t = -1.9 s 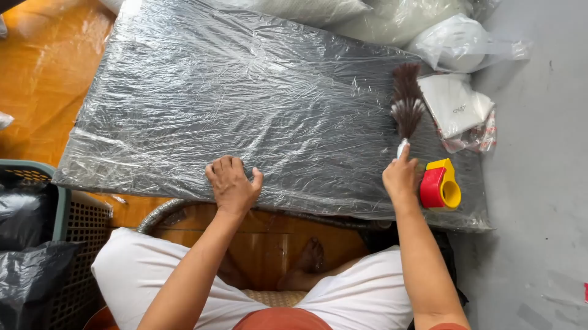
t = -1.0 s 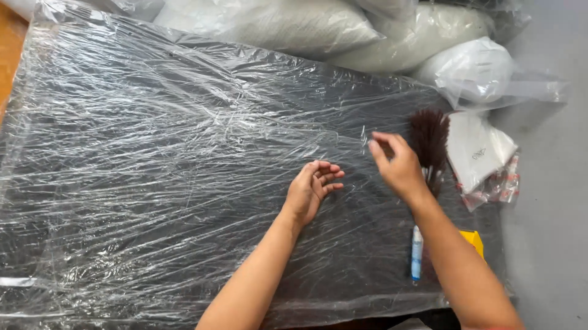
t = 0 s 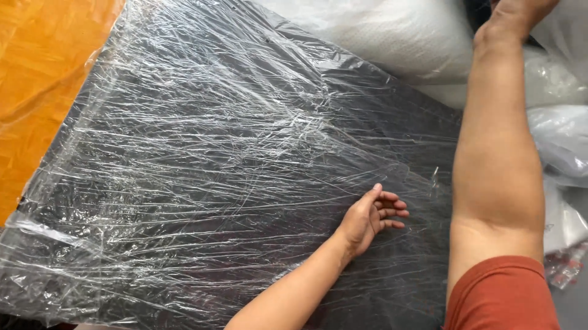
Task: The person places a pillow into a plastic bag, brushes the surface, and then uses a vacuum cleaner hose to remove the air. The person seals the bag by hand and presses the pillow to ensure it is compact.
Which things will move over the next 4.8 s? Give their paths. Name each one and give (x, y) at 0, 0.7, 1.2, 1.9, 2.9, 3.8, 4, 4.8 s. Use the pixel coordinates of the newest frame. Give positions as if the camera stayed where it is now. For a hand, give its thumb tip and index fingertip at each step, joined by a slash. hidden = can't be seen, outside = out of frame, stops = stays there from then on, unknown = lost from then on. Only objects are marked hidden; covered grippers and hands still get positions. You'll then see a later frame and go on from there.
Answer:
brown feather duster: (487, 233) (487, 233) (487, 233) (483, 235) (396, 147) (386, 216) (475, 213) (437, 203)
white pillow in a clear plastic bag: (447, 72) (349, 131) (287, 245) outside (245, 322) (262, 318) (264, 312) (262, 300)
left hand: (377, 184)/(396, 197) (313, 208)/(360, 212) (157, 326)/(211, 292) outside outside outside outside outside

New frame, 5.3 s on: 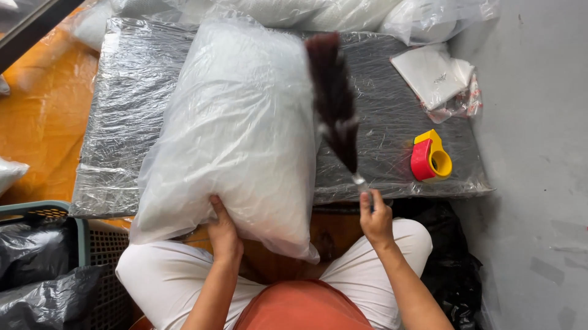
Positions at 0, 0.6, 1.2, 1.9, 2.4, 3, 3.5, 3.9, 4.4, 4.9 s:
brown feather duster: (341, 126) (291, 213) (221, 149) (273, 109) (376, 126) (345, 113) (393, 121) (390, 128) stops
white pillow in a clear plastic bag: (237, 138) (243, 139) (246, 142) (239, 141) (239, 141) (237, 137) (197, 127) (193, 128) (167, 167) (251, 172)
left hand: (214, 189)/(222, 203) (137, 241)/(161, 227) (124, 234)/(150, 213) (145, 235)/(113, 227) (212, 240)/(207, 243) (267, 220)/(262, 209) (64, 231)/(87, 205) (97, 218)/(111, 214) (18, 213)/(15, 208) unknown
right hand: (364, 194)/(363, 195) (353, 244)/(350, 238) (281, 211)/(276, 189) (331, 167)/(333, 158) (365, 194)/(363, 201) (342, 181)/(340, 192) (378, 167)/(395, 160) (315, 161)/(327, 128) (327, 212)/(314, 188) (367, 184)/(363, 184)

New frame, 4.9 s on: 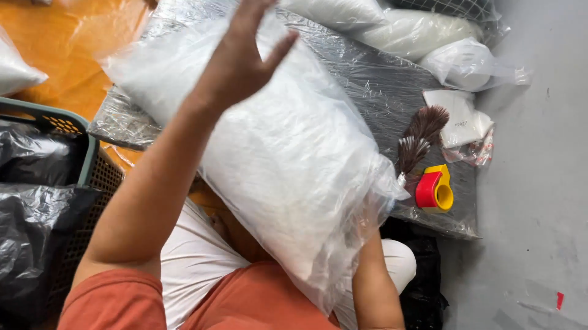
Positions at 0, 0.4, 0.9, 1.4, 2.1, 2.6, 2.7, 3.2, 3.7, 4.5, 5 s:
brown feather duster: (413, 149) (413, 149) (413, 149) (413, 149) (418, 149) (227, 125) (213, 163) (247, 34) (363, 31) (331, 85) (306, 146)
white pillow in a clear plastic bag: (271, 151) (262, 147) (291, 120) (279, 127) (276, 124) (281, 114) (281, 111) (279, 118) (282, 117) (275, 118) (280, 118)
right hand: (377, 195)/(371, 195) (354, 210)/(351, 207) (330, 219)/(328, 210) (335, 240)/(334, 232) (406, 184)/(410, 186) (311, 155)/(306, 136) (298, 154)/(287, 139) (321, 58)/(325, 45) (387, 52)/(395, 52) (371, 132)/(373, 132) (360, 180)/(361, 175)

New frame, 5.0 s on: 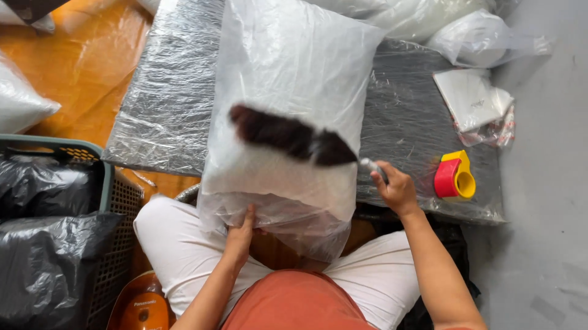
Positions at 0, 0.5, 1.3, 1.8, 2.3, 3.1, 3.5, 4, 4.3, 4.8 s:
brown feather duster: (314, 145) (386, 119) (204, 195) (308, 222) (350, 157) (313, 222) (282, 224) (315, 167) (258, 211) (232, 161)
white pillow in a clear plastic bag: (285, 119) (287, 128) (280, 126) (281, 134) (291, 125) (288, 137) (285, 139) (283, 142) (285, 133) (284, 127)
left hand: (252, 203)/(252, 217) (235, 242)/(241, 254) (212, 199)/(212, 198) (187, 188)/(202, 186) (216, 182)/(204, 170) (201, 186)/(219, 192) (185, 187)/(221, 185) (171, 199)/(215, 191) (163, 199)/(203, 194) (217, 202)/(217, 206)
right hand: (374, 173)/(374, 167) (397, 183)/(396, 184) (291, 219)/(285, 195) (374, 238)/(377, 233) (369, 221)/(367, 227) (362, 242)/(372, 242) (343, 244)/(356, 244) (352, 219)/(357, 230) (327, 234)/(338, 222) (317, 163)/(313, 144)

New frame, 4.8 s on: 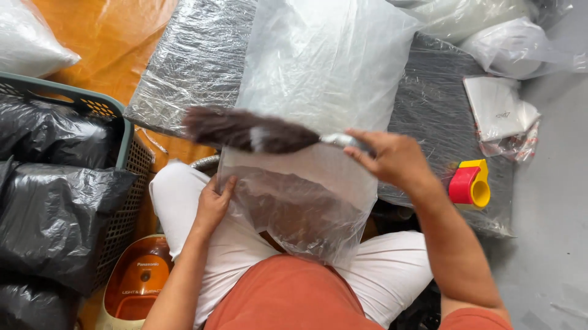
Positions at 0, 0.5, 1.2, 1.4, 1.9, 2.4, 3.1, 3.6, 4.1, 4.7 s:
brown feather duster: (271, 135) (250, 125) (427, 47) (343, 144) (338, 177) (435, 100) (287, 154) (289, 63) (348, 109) (344, 119)
white pillow in a clear plastic bag: (314, 110) (315, 111) (311, 115) (317, 110) (324, 104) (325, 102) (316, 105) (316, 107) (323, 100) (324, 90)
left hand: (237, 176)/(236, 180) (240, 174)/(238, 178) (232, 173)/(235, 170) (201, 166)/(223, 161) (226, 147)/(215, 135) (316, 164)/(290, 121) (253, 172)/(231, 157) (240, 168)/(244, 167) (266, 133)/(270, 146) (229, 118)/(221, 121)
right hand: (349, 150)/(347, 131) (327, 111)/(329, 95) (440, 110)/(439, 111) (393, 188)/(398, 191) (382, 220)/(380, 224) (416, 150)/(411, 151) (355, 170)/(349, 145) (363, 100)/(368, 87) (355, 185)/(375, 186) (383, 174)/(396, 176)

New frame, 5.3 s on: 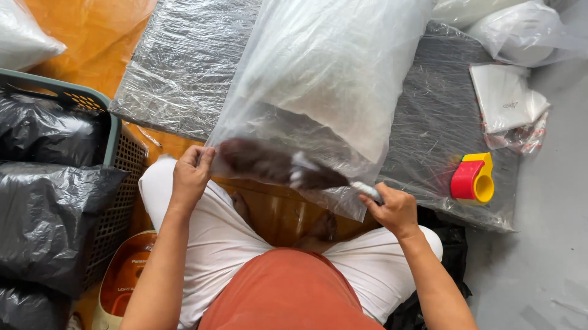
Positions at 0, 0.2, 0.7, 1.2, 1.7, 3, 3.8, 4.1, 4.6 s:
brown feather duster: (301, 171) (335, 155) (326, 198) (454, 119) (456, 125) stops
white pillow in a clear plastic bag: (322, 82) (317, 87) (316, 88) (321, 89) (324, 88) (331, 100) (340, 97) (338, 88) (337, 91)
left hand: (211, 149)/(213, 157) (210, 155)/(212, 160) (207, 155)/(206, 159) (224, 174)/(202, 142) (220, 157)/(221, 153) (239, 154)/(237, 138) (302, 169)/(298, 164) (273, 172)/(275, 157) (274, 169)/(270, 155)
right hand: (362, 196)/(381, 200) (374, 203)/(392, 208) (382, 217)/(397, 221) (438, 183)/(461, 172) (360, 188)/(360, 183) (297, 163)/(297, 153) (308, 180)/(307, 169) (306, 169)/(302, 161) (296, 170)/(310, 160)

